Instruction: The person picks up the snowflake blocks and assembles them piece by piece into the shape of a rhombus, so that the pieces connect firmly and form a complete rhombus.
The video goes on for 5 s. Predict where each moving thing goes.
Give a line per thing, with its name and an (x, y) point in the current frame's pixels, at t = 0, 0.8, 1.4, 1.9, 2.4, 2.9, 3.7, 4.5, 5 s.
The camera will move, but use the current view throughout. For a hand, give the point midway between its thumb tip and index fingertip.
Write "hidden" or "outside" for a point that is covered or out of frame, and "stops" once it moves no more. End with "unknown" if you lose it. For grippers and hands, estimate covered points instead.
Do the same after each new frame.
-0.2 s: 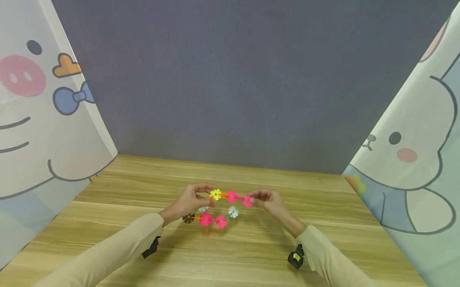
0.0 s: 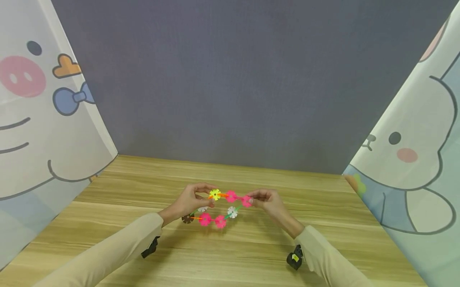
left hand: (214, 198) (220, 199) (227, 197) (227, 197) (226, 199) (225, 198) stops
right hand: (248, 202) (247, 199) (245, 196) (244, 196) (243, 197) (243, 196) stops

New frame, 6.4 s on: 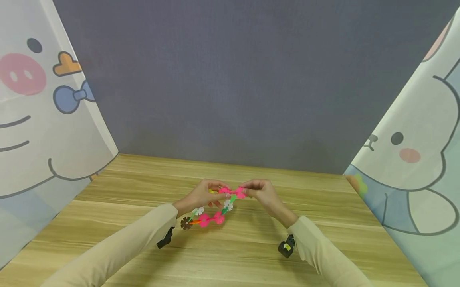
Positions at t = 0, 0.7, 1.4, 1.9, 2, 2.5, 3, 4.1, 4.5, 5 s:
left hand: (229, 196) (229, 195) (228, 196) (227, 196) (228, 196) (227, 193) (226, 190) (224, 182) stops
right hand: (241, 191) (241, 192) (239, 193) (238, 193) (238, 192) (240, 189) (239, 193) (233, 190) stops

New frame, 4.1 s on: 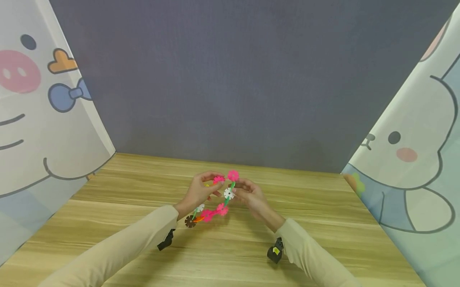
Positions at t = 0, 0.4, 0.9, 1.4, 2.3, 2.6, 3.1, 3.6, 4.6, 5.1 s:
colorful snowflake block rhombus: (213, 200) (213, 200) (214, 201) (214, 203) (216, 205) (215, 206) (216, 207) (217, 208) (218, 202) (224, 198)
left hand: (222, 182) (222, 182) (224, 185) (224, 186) (226, 189) (226, 190) (226, 192) (226, 191) (224, 183) (224, 182)

